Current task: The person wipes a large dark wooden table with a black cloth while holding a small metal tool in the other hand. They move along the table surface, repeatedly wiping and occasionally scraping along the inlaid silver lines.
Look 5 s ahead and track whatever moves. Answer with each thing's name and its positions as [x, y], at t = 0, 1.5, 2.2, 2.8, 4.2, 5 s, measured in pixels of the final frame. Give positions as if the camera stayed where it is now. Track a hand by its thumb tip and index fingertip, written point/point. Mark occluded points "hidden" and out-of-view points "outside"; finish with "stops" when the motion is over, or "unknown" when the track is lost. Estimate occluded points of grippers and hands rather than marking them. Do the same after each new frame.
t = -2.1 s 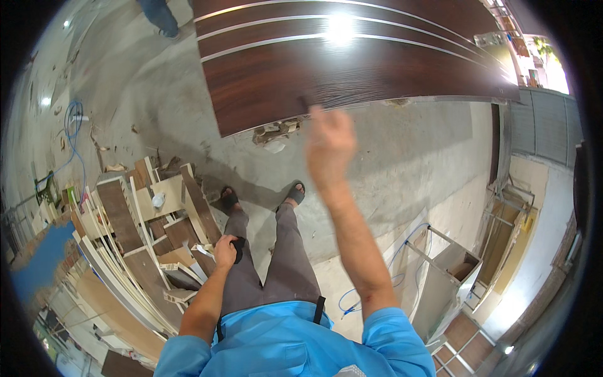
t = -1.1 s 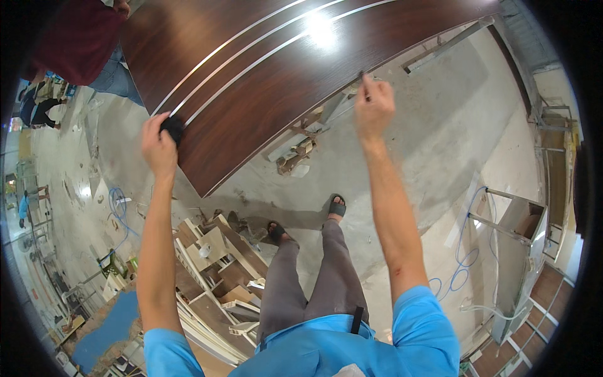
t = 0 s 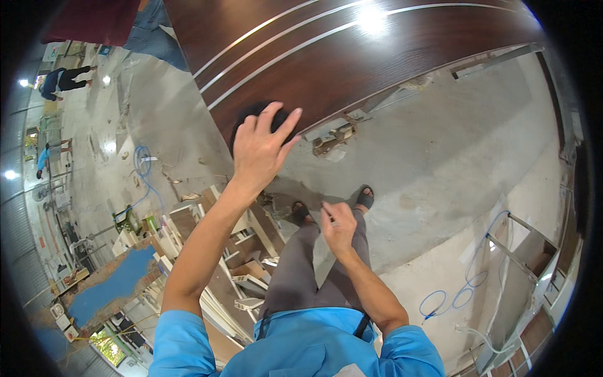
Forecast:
black cloth: [256, 118] [285, 239] [255, 145] [305, 86] outside outside
small flat metal blade: [327, 211] hidden [388, 95] [438, 67] hidden hidden
left hand: [294, 135]/[299, 109] [282, 227]/[281, 220] [259, 140]/[257, 122] [315, 85]/[312, 67] [374, 1]/outside [370, 2]/outside
right hand: [324, 211]/[324, 205] [265, 176]/[249, 163] [395, 102]/[392, 91] [442, 74]/[443, 68] [414, 93]/[412, 81] [443, 84]/[444, 71]

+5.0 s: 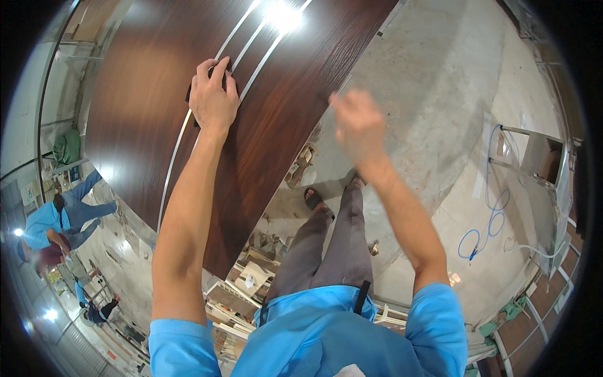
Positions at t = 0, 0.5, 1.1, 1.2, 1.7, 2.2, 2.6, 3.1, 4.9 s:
black cloth: [215, 79] [212, 76] [211, 78] [213, 76] [210, 82] [211, 79] [213, 79] [220, 87] outside
small flat metal blade: hidden hidden hidden [302, 110] hidden hidden hidden hidden outside
left hand: [227, 74]/[227, 59] [225, 76]/[224, 61] [218, 80]/[219, 63] [217, 80]/[218, 64] [212, 79]/[215, 64] [213, 79]/[216, 62] [221, 78]/[221, 60] [266, 104]/[261, 78] [315, 11]/outside
right hand: [339, 115]/[333, 102] [344, 104]/[339, 94] [356, 67]/[354, 64] [330, 108]/[323, 103] [365, 52]/[364, 42] [357, 63]/[357, 54] [363, 81]/[360, 72] [313, 219]/[307, 212] outside

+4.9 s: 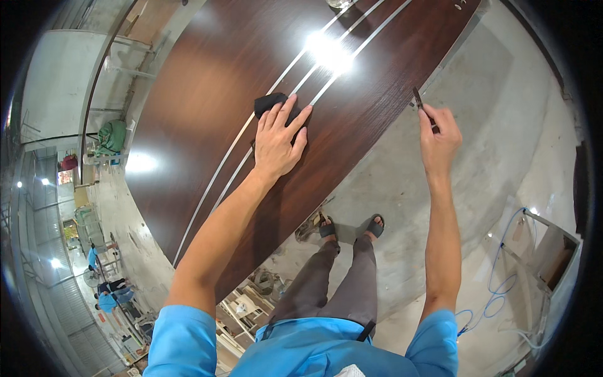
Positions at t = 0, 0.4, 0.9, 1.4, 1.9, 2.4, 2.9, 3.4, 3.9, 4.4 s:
black cloth: [273, 107] [282, 95] [279, 94] [271, 99] [275, 100] [274, 100] stops
small flat metal blade: [421, 105] [344, 94] [346, 90] [345, 96] [343, 91] [344, 90] [334, 101] [334, 100] [322, 117] [327, 103]
left hand: [302, 130]/[309, 107] [307, 116]/[316, 100] [305, 109]/[305, 101] [273, 88]/[272, 86] [275, 87]/[276, 85] [275, 89]/[276, 86] [273, 88]/[275, 86] [269, 90]/[271, 86] stops
right hand: [422, 108]/[423, 101] [352, 100]/[352, 91] [351, 101]/[354, 88] [353, 103]/[350, 91] [352, 101]/[351, 95] [351, 107]/[346, 100] [345, 107]/[342, 101] [346, 116]/[341, 108] [338, 125]/[334, 120] [340, 113]/[334, 109]

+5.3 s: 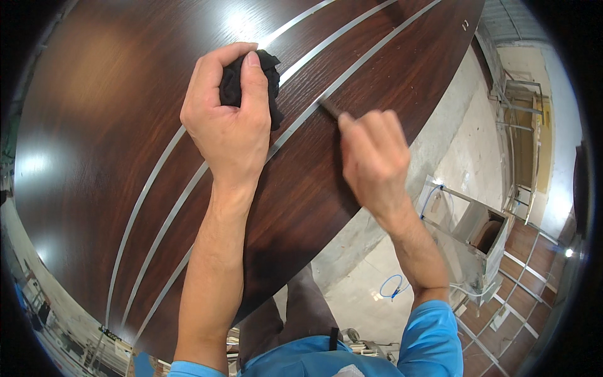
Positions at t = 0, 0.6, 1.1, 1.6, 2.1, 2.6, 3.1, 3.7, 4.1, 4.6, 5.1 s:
black cloth: [248, 83] [279, 96] [297, 83] [332, 106] [309, 206] [312, 164] [291, 178] [333, 203] [342, 204] [345, 215] [331, 223]
small flat metal blade: [331, 109] [394, 67] [385, 52] [380, 50] [353, 69] [323, 97] [295, 92] [342, 86] [369, 84] [355, 87] [342, 86]
left hand: [253, 58]/[251, 50] [315, 109]/[309, 104] [301, 75]/[284, 69] [305, 90]/[313, 79] [300, 162]/[289, 136] [305, 92]/[297, 91] [267, 97]/[262, 102] [317, 144]/[312, 146] [332, 166]/[330, 155] [339, 187]/[343, 175] [313, 79]/[320, 60]
right hand: [355, 115]/[353, 111] [396, 69]/[395, 67] [385, 67]/[386, 65] [381, 63]/[382, 59] [365, 78]/[376, 50] [342, 110]/[349, 80] [373, 109]/[375, 93] [411, 94]/[360, 81] [368, 86]/[370, 75] [367, 87]/[363, 76] [353, 94]/[357, 86]

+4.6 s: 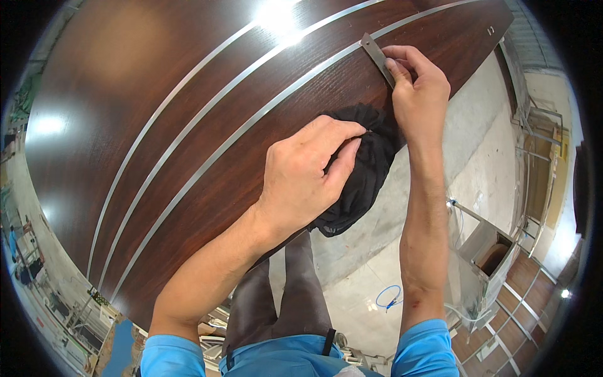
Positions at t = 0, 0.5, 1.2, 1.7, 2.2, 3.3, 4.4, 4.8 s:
black cloth: [358, 174] [344, 162] [347, 153] stops
small flat metal blade: [379, 59] [366, 53] [342, 60] [342, 56] [344, 59] [352, 56] [378, 53] [381, 55]
left hand: [355, 146]/[360, 132] [338, 36]/[346, 20] [326, 53]/[321, 37] [324, 54]/[323, 46] [324, 52]/[327, 52] [340, 50]/[338, 51] [352, 106]/[356, 69] [387, 176]/[386, 107]
right hand: [391, 61]/[388, 50] [376, 62]/[381, 54] [361, 84]/[353, 69] [357, 79]/[354, 66] [360, 81]/[357, 67] [372, 68]/[364, 55] [381, 57]/[393, 49] [389, 64]/[396, 53]

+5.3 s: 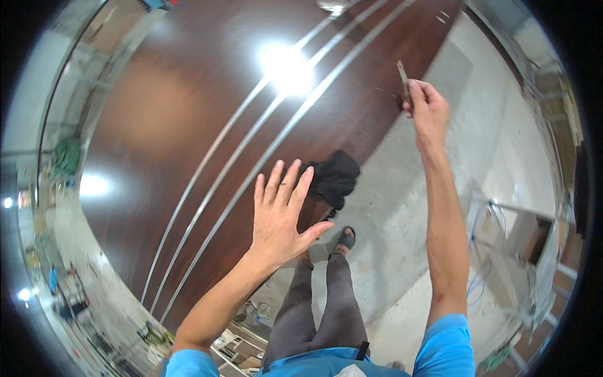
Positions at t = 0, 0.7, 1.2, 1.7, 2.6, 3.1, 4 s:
black cloth: [332, 179] [261, 123] [252, 109] [256, 107] [252, 102] [256, 102] [408, 34]
small flat metal blade: [404, 81] [428, 80] [423, 111] hidden hidden [396, 121] [416, 179]
left hand: [322, 214]/[320, 173] [201, 89]/[195, 83] [200, 94]/[193, 80] [203, 90]/[195, 77] [202, 88]/[194, 75] [205, 87]/[196, 74] [379, 54]/[387, 34]
right hand: [410, 84]/[403, 85] [427, 84]/[428, 80] [417, 108]/[416, 102] [391, 146]/[391, 139] [360, 173]/[361, 165] [397, 135]/[398, 127] [417, 186]/[418, 182]

